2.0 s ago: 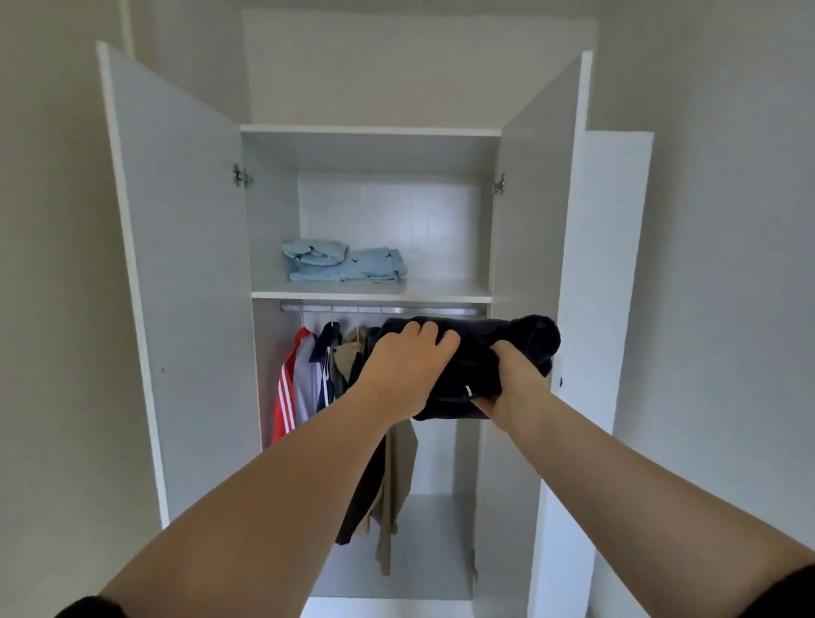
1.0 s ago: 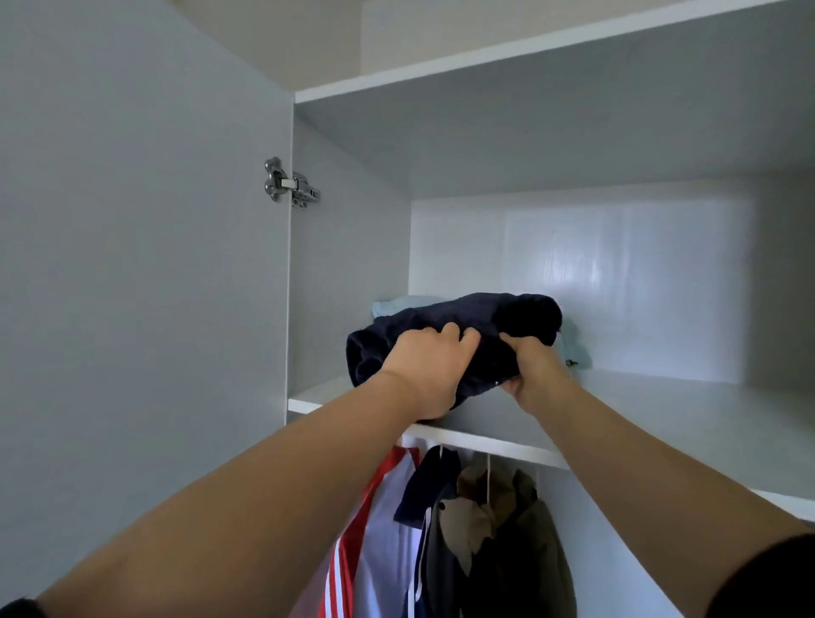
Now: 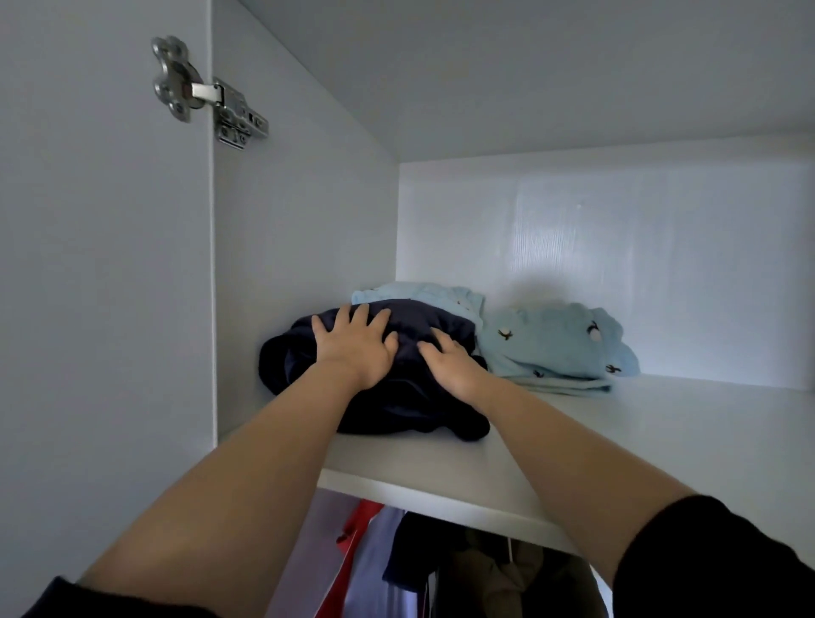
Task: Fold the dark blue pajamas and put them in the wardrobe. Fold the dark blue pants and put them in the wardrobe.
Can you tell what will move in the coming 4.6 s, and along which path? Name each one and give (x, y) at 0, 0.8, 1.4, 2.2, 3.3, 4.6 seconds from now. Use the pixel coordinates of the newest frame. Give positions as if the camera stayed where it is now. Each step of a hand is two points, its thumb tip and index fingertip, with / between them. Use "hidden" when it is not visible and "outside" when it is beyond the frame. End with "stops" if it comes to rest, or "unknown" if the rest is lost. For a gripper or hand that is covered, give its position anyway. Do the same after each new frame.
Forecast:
dark blue velvet pajamas: (376, 370) outside outside hidden hidden hidden
left hand: (392, 328)/(385, 304) (634, 502)/(613, 351) unknown
right hand: (418, 338)/(432, 325) (746, 485)/(743, 370) unknown

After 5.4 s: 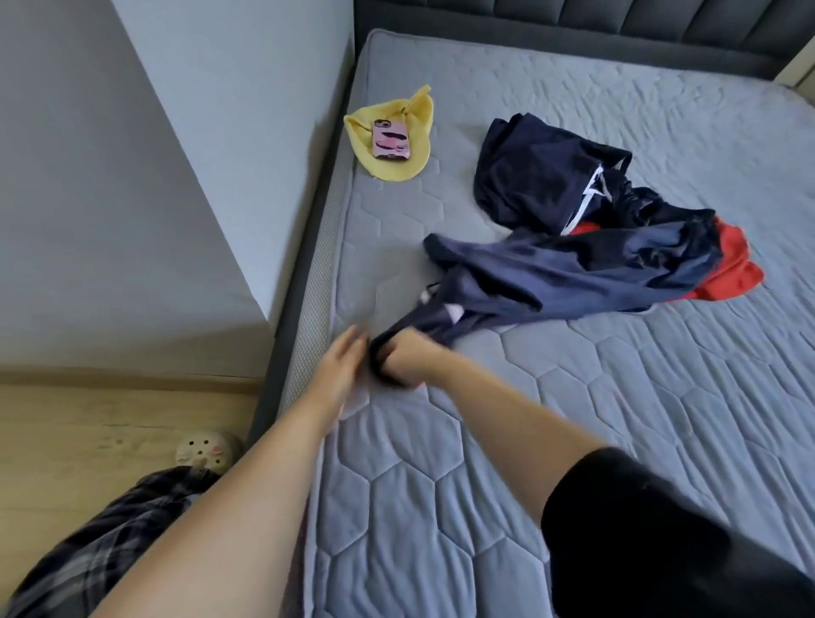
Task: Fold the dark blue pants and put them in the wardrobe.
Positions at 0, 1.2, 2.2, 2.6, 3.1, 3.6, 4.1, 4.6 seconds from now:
dark blue pants with white side stripes: (554, 278) (394, 370) (344, 412) (323, 433) (336, 417) (239, 390) outside outside
left hand: (364, 338)/(355, 324) (199, 380)/(207, 376) (301, 368)/(295, 332) (304, 358)/(311, 327) (263, 379)/(309, 350) (31, 333)/(44, 352) unknown
right hand: (386, 368)/(380, 368) (367, 399)/(396, 375) (385, 379)/(362, 343) (349, 405)/(295, 425) (357, 369)/(322, 381) (122, 304)/(117, 307) unknown

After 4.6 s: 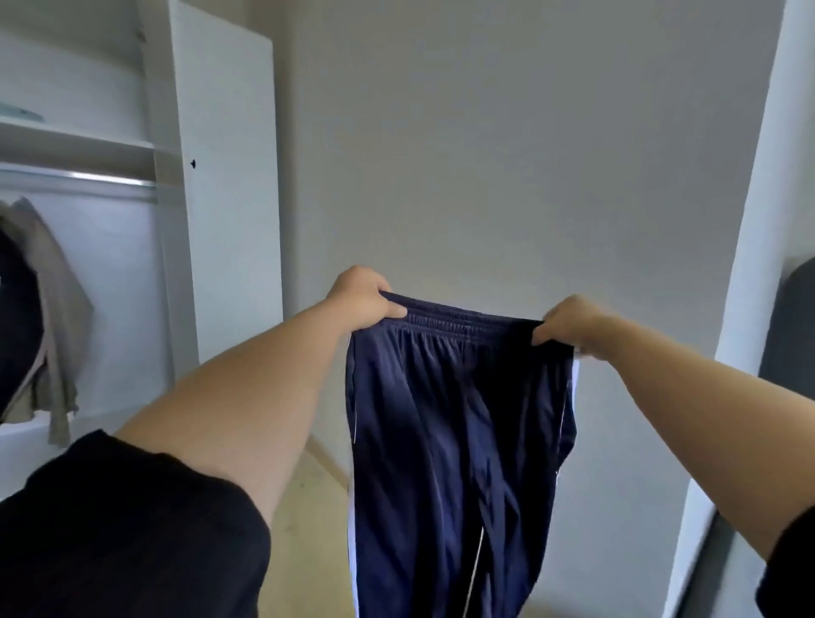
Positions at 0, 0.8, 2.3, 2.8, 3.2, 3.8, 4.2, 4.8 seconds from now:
dark blue pants with white side stripes: (456, 465) (458, 441) (507, 346) outside outside outside outside outside
left hand: (406, 308)/(393, 306) (446, 254)/(453, 263) (533, 157)/(526, 146) outside outside outside outside outside
right hand: (532, 341)/(543, 336) (465, 293)/(460, 289) (590, 139)/(588, 137) outside outside outside outside outside

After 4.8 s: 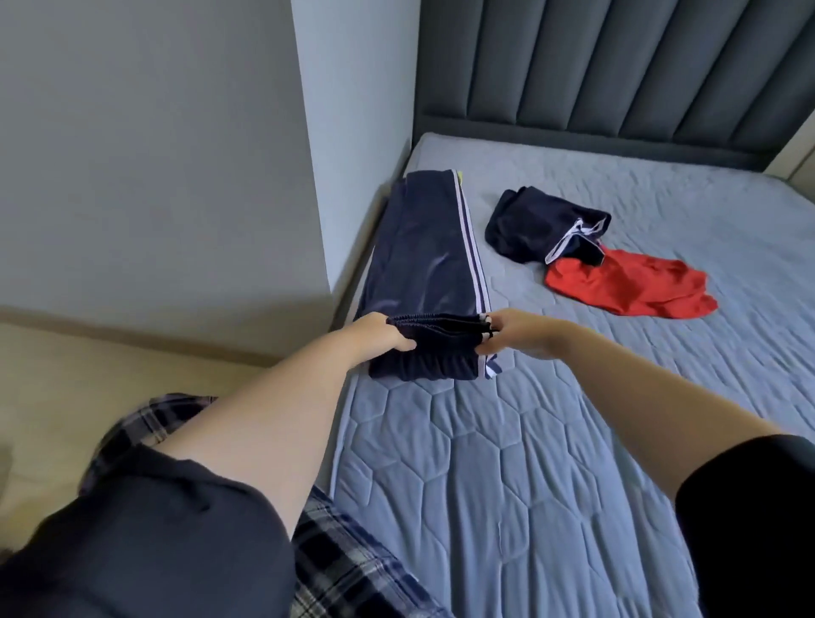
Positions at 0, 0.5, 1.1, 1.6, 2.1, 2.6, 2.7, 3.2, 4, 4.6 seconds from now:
dark blue pants with white side stripes: (429, 274) (428, 316) (425, 295) (419, 287) (422, 286) (426, 330) (431, 326) (428, 330) (428, 323) (433, 347)
left hand: (415, 350)/(410, 346) (423, 366)/(424, 377) (408, 374)/(404, 349) (416, 393)/(411, 347) (374, 375)/(385, 377) (373, 312)/(379, 307) (364, 309)/(356, 296) (404, 366)/(404, 346) (388, 358)/(394, 363) (385, 301)/(397, 329)
right hand: (483, 355)/(476, 349) (465, 377)/(461, 377) (447, 358)/(451, 335) (440, 349)/(447, 318) (454, 374)/(442, 375) (470, 332)/(466, 333) (463, 311)/(458, 309) (435, 361)/(437, 341) (449, 380)/(437, 375) (458, 326)/(451, 321)

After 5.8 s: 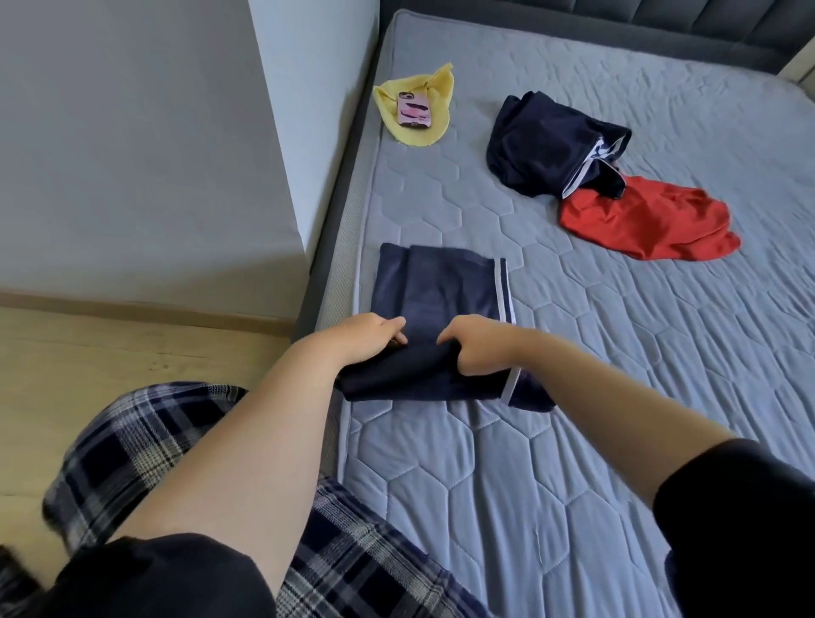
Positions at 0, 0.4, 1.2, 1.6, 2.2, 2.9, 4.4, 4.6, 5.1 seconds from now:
dark blue pants with white side stripes: (443, 334) (445, 343) (436, 348) (435, 327) outside hidden hidden hidden hidden
left hand: (402, 320)/(408, 349) (355, 288)/(376, 323) (410, 344)/(383, 353) (405, 320)/(402, 323) outside unknown
right hand: (472, 362)/(459, 364) (470, 301)/(462, 299) (456, 310)/(462, 289) (462, 288)/(467, 275) (51, 268)/(11, 191) unknown

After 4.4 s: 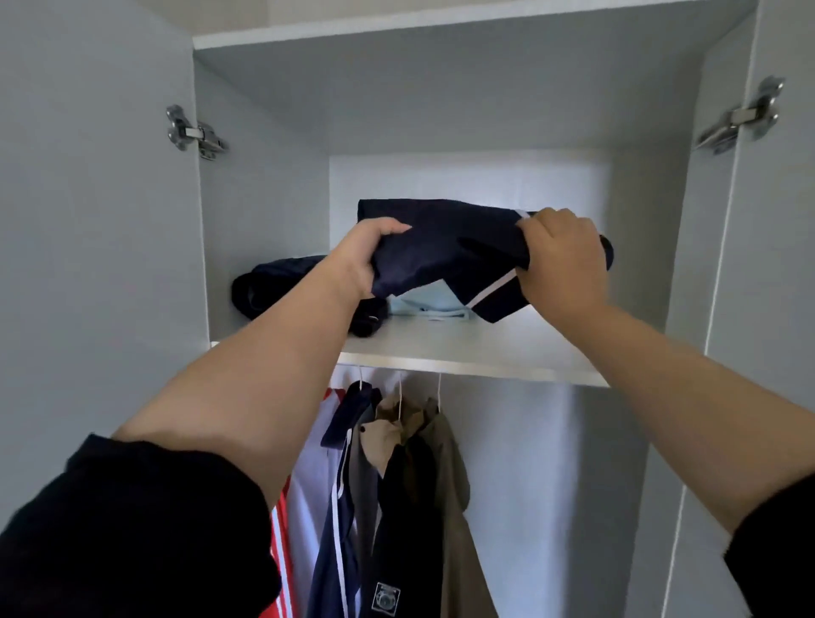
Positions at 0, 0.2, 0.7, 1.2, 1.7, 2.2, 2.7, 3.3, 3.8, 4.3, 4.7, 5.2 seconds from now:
dark blue pants with white side stripes: (469, 252) (451, 297) (439, 319) (438, 313) (446, 335) (446, 335) hidden hidden hidden hidden hidden hidden
left hand: (409, 236)/(418, 238) (384, 299)/(383, 295) (423, 338)/(431, 309) (426, 330)/(424, 300) (479, 391)/(469, 335) outside unknown
right hand: (541, 259)/(531, 245) (496, 315)/(480, 299) (445, 336)/(446, 325) (445, 331)/(453, 313) (540, 395)/(546, 352) unknown

